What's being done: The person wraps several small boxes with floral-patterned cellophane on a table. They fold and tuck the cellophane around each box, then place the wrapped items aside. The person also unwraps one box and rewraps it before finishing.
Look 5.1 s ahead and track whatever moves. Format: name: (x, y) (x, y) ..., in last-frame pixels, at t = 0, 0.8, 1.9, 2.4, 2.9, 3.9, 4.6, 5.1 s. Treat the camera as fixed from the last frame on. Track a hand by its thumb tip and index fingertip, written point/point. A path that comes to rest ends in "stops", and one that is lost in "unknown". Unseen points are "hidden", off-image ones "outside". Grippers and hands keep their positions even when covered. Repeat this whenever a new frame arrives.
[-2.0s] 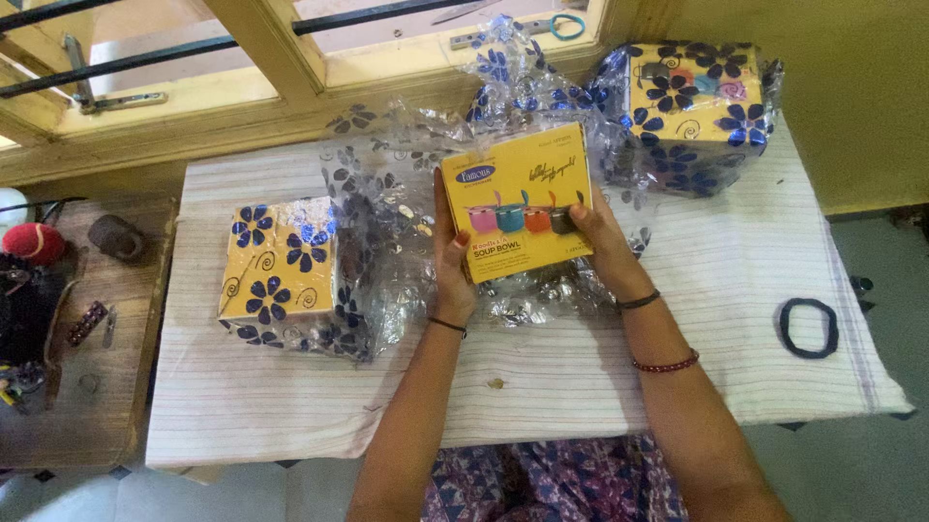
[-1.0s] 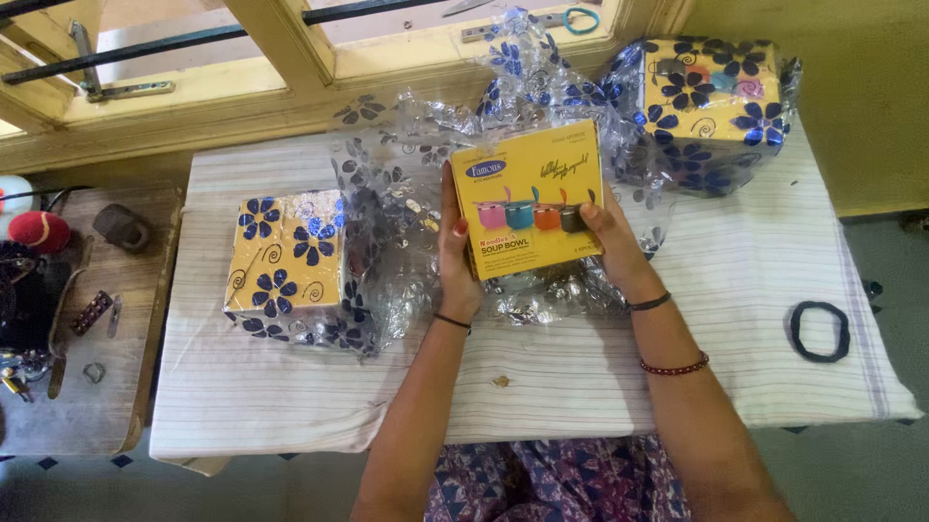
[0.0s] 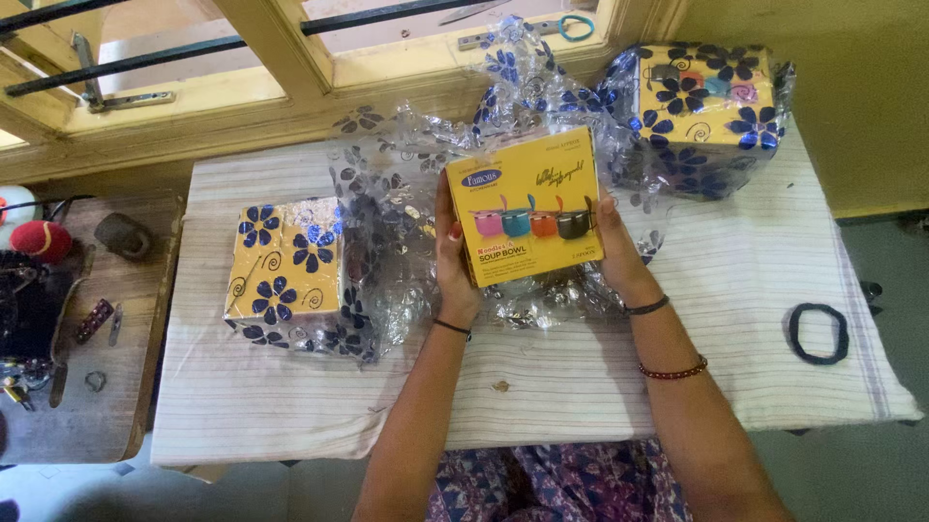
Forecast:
yellow soup bowl box: (525, 207) (526, 208) (678, 139) (631, 157) (628, 164) (757, 289) (743, 273) (743, 273)
floral cellophane sheet: (472, 193) (472, 193) (456, 203) (461, 210) (448, 193) (466, 181) (474, 152) (469, 161)
left hand: (451, 232)/(444, 174) (476, 232)/(446, 176) (345, 213)/(324, 194) (345, 220)/(348, 197) (361, 206)/(282, 184) (511, 260)/(441, 202) (511, 223)/(488, 181) (510, 225)/(493, 189)
right hand: (610, 201)/(571, 182) (609, 200)/(575, 179) (745, 198)/(720, 144) (698, 197)/(670, 159) (701, 202)/(683, 157) (850, 291)/(832, 280) outside/(824, 1) (766, 99)/(775, 83)

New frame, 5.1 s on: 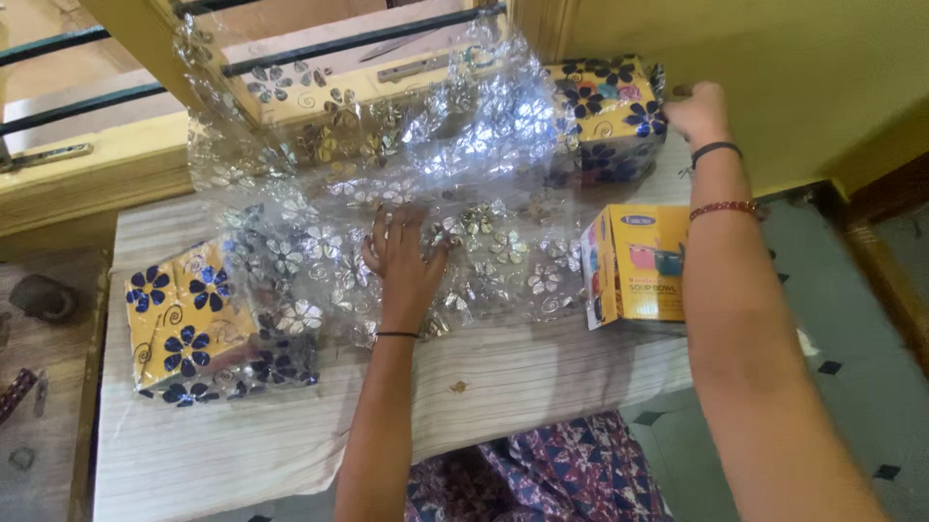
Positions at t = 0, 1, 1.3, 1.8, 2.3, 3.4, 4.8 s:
yellow soup bowl box: (605, 116) (591, 98) (593, 96) (601, 92) (624, 107) (624, 107) (601, 95)
floral cellophane sheet: (610, 120) (608, 91) (617, 89) (626, 86) (643, 111) (646, 104) (571, 83)
left hand: (445, 244)/(423, 211) (444, 247)/(428, 218) (446, 244)/(428, 220) (445, 244)/(427, 218) (445, 246)/(427, 217) (445, 246)/(429, 217) (462, 261)/(427, 222)
right hand: (660, 101)/(667, 86) (682, 46)/(680, 49) (702, 34)/(691, 34) (718, 31)/(737, 12) (649, 72)/(668, 59) (610, 130)/(615, 114) (675, 26)/(669, 8)

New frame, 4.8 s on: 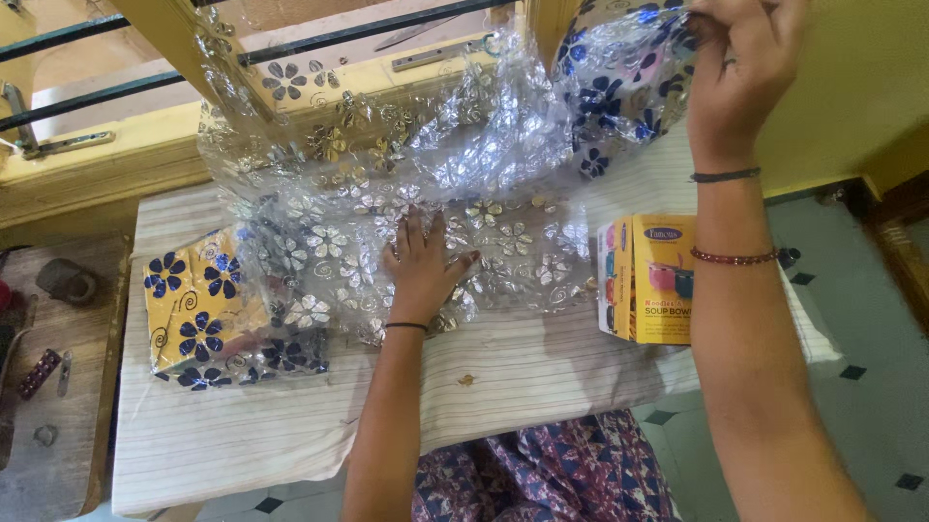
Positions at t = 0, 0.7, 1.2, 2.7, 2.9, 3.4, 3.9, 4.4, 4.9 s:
yellow soup bowl box: (624, 90) (626, 111) (600, 130) stops
floral cellophane sheet: (631, 75) (645, 73) (665, 74) (774, 112) (774, 106) (689, 123) (549, 148) (527, 157) (520, 165)
left hand: (474, 256)/(439, 216) (474, 255)/(438, 215) (475, 256)/(438, 215) (472, 235)/(445, 213) (475, 237)/(451, 211) (472, 243)/(449, 209) (364, 229)/(379, 193) (322, 223)/(354, 193) (354, 225)/(377, 201)
right hand: (706, 19)/(702, 0) outside (781, 5)/outside (915, 67)/(889, 41) (916, 59)/(887, 37) (823, 47)/(786, 47) (726, 13)/(695, 27) (658, 111)/(648, 18) (628, 92)/(639, 48)

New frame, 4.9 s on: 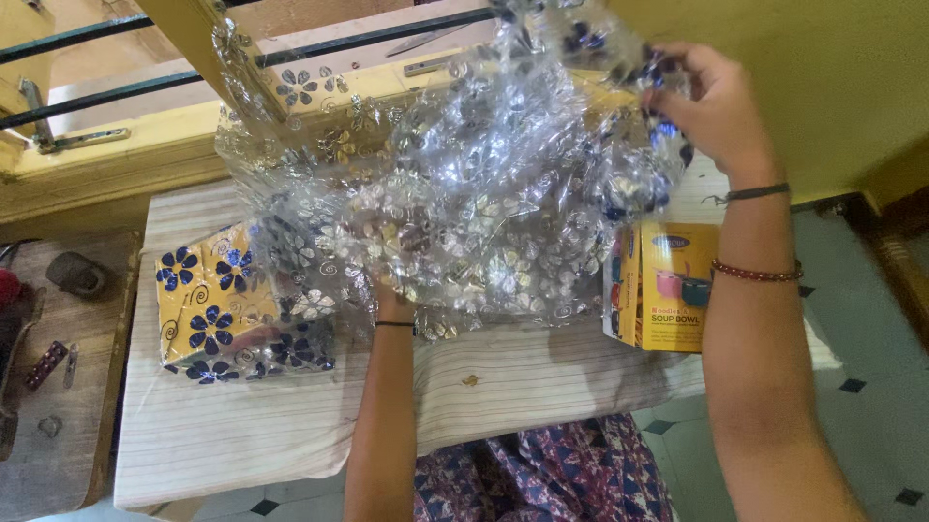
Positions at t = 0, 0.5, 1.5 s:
floral cellophane sheet: (530, 167) (583, 160) (538, 184)
left hand: (364, 223)/(386, 200) (483, 270)/(481, 246) (282, 219)/(309, 201)
right hand: (639, 97)/(650, 53) (733, 28)/(733, 52) (739, 47)/(729, 48)

